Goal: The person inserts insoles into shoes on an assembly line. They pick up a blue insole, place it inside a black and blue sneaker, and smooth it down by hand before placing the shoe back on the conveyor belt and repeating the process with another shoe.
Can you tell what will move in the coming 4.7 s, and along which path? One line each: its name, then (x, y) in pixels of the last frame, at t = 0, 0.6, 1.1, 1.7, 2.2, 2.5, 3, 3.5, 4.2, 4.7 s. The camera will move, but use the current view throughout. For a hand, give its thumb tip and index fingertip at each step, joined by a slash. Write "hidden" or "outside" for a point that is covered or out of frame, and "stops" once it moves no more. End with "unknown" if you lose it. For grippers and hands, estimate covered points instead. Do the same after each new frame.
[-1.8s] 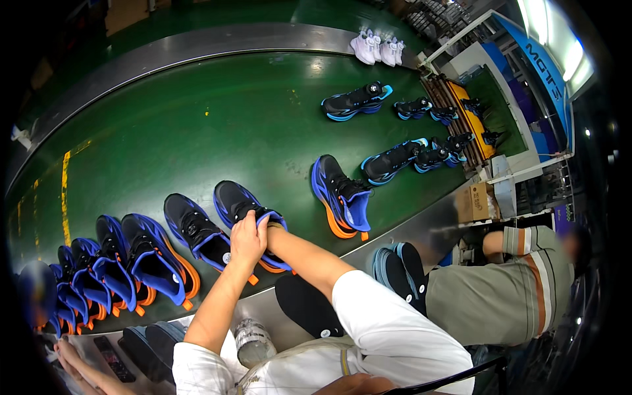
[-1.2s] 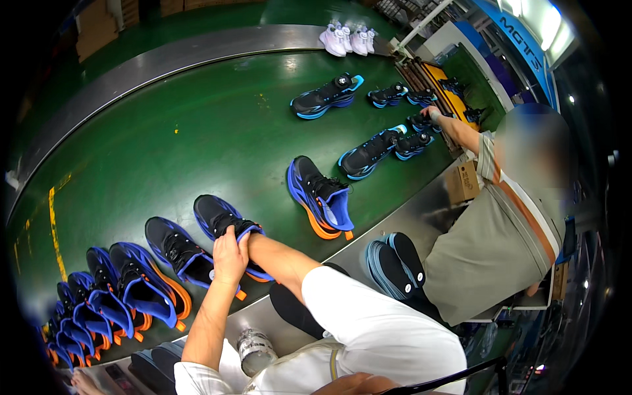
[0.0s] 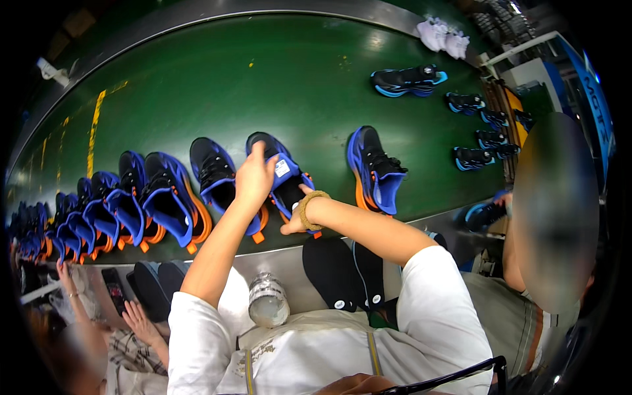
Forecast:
black and blue sneaker with orange sole: (279, 178) (280, 185) (291, 183) (273, 179) (276, 180) (283, 179) (275, 194) stops
black and blue sneaker with orange sole: (374, 170) (374, 170) (374, 170) (374, 170) (374, 170) (374, 170) (371, 156) (373, 162) (361, 175) (361, 175)
left hand: (274, 156)/(266, 149) (284, 203)/(278, 198) (296, 173)/(292, 175) (283, 219)/(282, 218) (282, 222)/(283, 221) (314, 225)/(309, 225) (301, 296)/(301, 288) (317, 287)/(320, 278) (219, 299)/(193, 302) (214, 312)/(202, 302)
right hand: (288, 231)/(300, 220) (314, 254)/(316, 247) (316, 231)/(322, 222) (326, 240)/(331, 227) (325, 239)/(331, 227) (343, 238)/(353, 223) (386, 163)/(395, 156) (379, 195)/(388, 184) (214, 308)/(212, 294) (204, 306)/(209, 291)

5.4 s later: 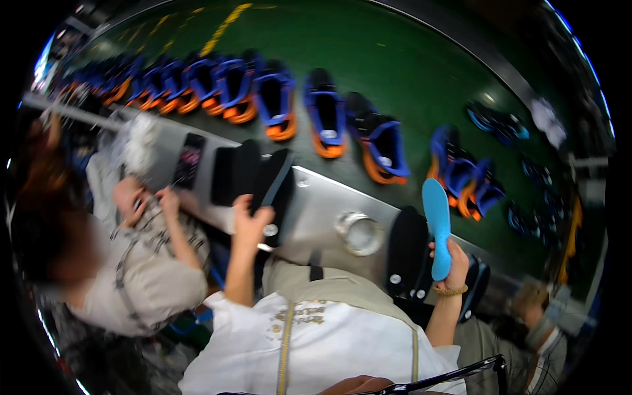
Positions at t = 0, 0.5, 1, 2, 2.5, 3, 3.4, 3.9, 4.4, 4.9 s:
black and blue sneaker with orange sole: (449, 163) (449, 163) (445, 168) (438, 168) (436, 169) (439, 170) (455, 174) (428, 162) (431, 162) (436, 165)
black insole with blue underside: (436, 227) (473, 209) (453, 179) (440, 178) (440, 178) (452, 178) stops
black insole with blue underside: (272, 193) (477, 162) (463, 131) (461, 137) (459, 141) (454, 145) (455, 145) (459, 250) (438, 272) (489, 264)
left hand: (266, 207)/(254, 194) (457, 168)/(459, 142) (453, 149)/(442, 145) (449, 156)/(443, 155) (449, 155)/(442, 151) (445, 162)/(438, 163) (449, 167)/(438, 136) (431, 192)/(426, 189) (429, 195)/(423, 190) (481, 181)/(484, 169)
right hand: (452, 240)/(441, 237) (461, 236)/(478, 227) (450, 195)/(451, 198) (428, 190)/(428, 188) (436, 206)/(431, 201) (436, 229)/(440, 226) (450, 209)/(461, 197) (454, 274)/(465, 260) (441, 287)/(432, 292) (492, 267)/(488, 265)

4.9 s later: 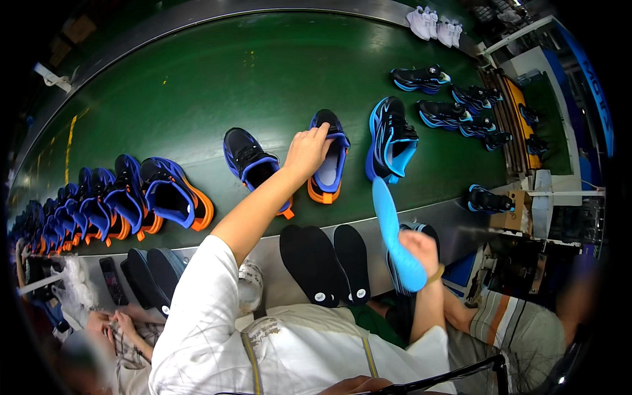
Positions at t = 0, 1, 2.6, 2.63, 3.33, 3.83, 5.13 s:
black and blue sneaker with orange sole: (328, 156) (329, 167) (329, 170) (328, 170) (328, 169) (327, 167) (320, 169)
black insole with blue underside: (394, 235) (338, 182) hidden hidden hidden (301, 168) (301, 168)
left hand: (332, 142)/(329, 126) (333, 152)/(321, 158) (328, 157)/(321, 158) (328, 155)/(321, 153) (342, 169)/(334, 154) (335, 167)/(333, 148) (310, 147)/(305, 140)
right hand: (398, 239)/(393, 237) (339, 183)/(341, 184) (336, 195)/(332, 187) (335, 194)/(332, 186) (331, 187)/(325, 175) (343, 212)/(346, 205) (350, 260)/(358, 237)

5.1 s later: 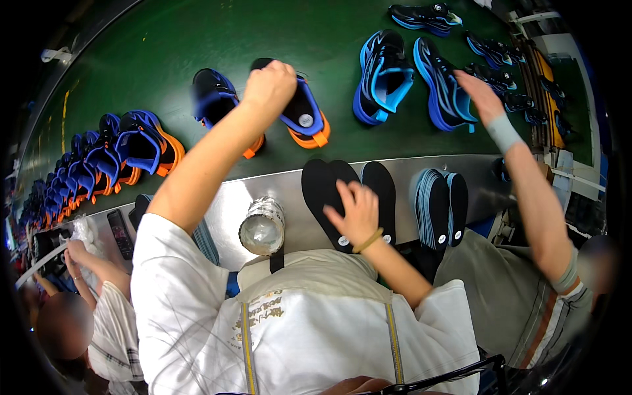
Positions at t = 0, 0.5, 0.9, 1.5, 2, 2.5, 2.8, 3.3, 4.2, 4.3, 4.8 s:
black and blue sneaker with orange sole: (294, 104) (255, 94) stops
small stack of black insoles: (348, 202) (374, 193) (375, 197) (378, 197) (371, 199) (392, 206) (391, 205) (419, 197) (419, 186) stops
left hand: (279, 80)/(274, 73) (282, 208)/(282, 188) (294, 233)/(295, 213) (280, 218)/(281, 202) (287, 217)/(287, 201) (294, 215)/(294, 200) (297, 215)/(298, 199) (303, 214)/(304, 199) (343, 137)/(348, 126) (358, 113)/(365, 91) (392, 42)/(380, 51)
right hand: (329, 209)/(339, 183) (375, 225)/(400, 204) (381, 220)/(407, 196) (387, 217)/(410, 196) (362, 225)/(389, 203) (401, 225)/(421, 202) (397, 228)/(417, 209) (419, 215)/(440, 199) (414, 216)/(423, 197) (413, 218)/(425, 197) (415, 219)/(429, 207)

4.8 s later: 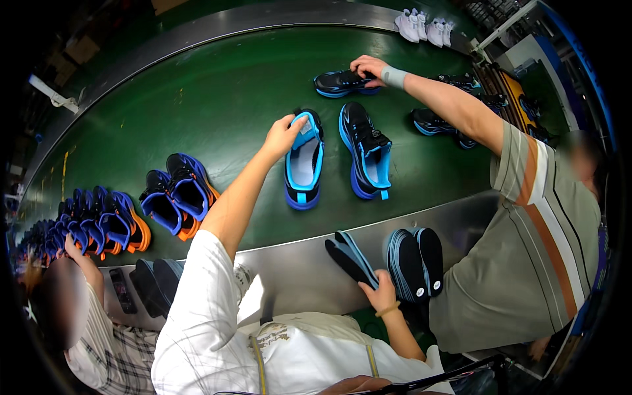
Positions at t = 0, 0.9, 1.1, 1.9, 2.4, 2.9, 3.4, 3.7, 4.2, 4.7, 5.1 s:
black sneaker with light blue lining: (304, 160) (309, 162) (309, 161) (305, 162) (313, 160) (313, 160) (313, 160) (313, 160) (311, 160) (323, 156) (310, 155)
black sneaker with light blue lining: (365, 150) (367, 158) (364, 158) (365, 157) (368, 157) (368, 157) (368, 157) (368, 157) (365, 157) (361, 158) (350, 152)
small stack of black insoles: (353, 259) (390, 261) stops
left hand: (305, 119)/(299, 129) (300, 153)/(296, 138) (297, 147)/(296, 131) (291, 143)/(289, 140) (323, 218)/(316, 218) (312, 272)/(306, 259) (245, 294)/(252, 282) (256, 291)/(259, 275) (299, 141)/(302, 127) (302, 163)/(307, 131) (287, 276)/(273, 251)
right hand: (360, 287)/(375, 273) (370, 126)/(376, 128) (368, 131)/(372, 130) (366, 168)/(369, 167) (332, 223)/(334, 218) (322, 266)/(317, 262) (428, 150)/(431, 142) (431, 142)/(431, 136) (362, 146)/(364, 142) (370, 166)/(373, 142) (311, 206)/(322, 180)

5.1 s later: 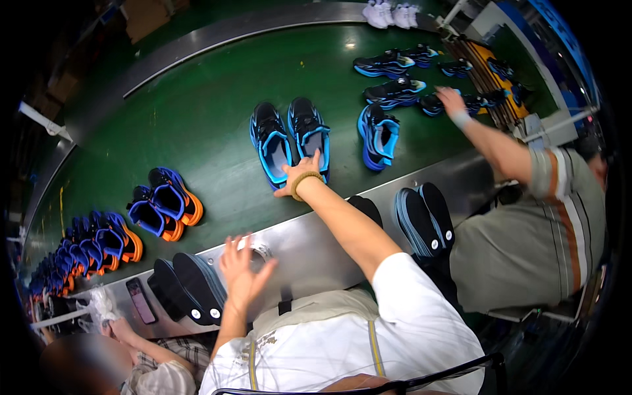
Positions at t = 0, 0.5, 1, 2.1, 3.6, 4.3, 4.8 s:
black sneaker with light blue lining: (273, 146) (413, 338) outside outside hidden hidden hidden
black sneaker with light blue lining: (309, 136) (457, 322) outside outside hidden hidden hidden
thick stack of blue insoles: hidden hidden (536, 368) (536, 368) (514, 371) (520, 366) (525, 373)
left hand: (265, 262)/(247, 239) (319, 283)/(321, 259) (405, 344)/(410, 340) (447, 326)/(449, 327) (517, 374)/(518, 372) (529, 366)/(533, 360) (531, 369)/(529, 369)
right hand: (281, 194)/(289, 168) (426, 372)/(428, 353) outside outside (519, 379)/(514, 388) (520, 376)/(517, 380) (526, 380)/(523, 384)

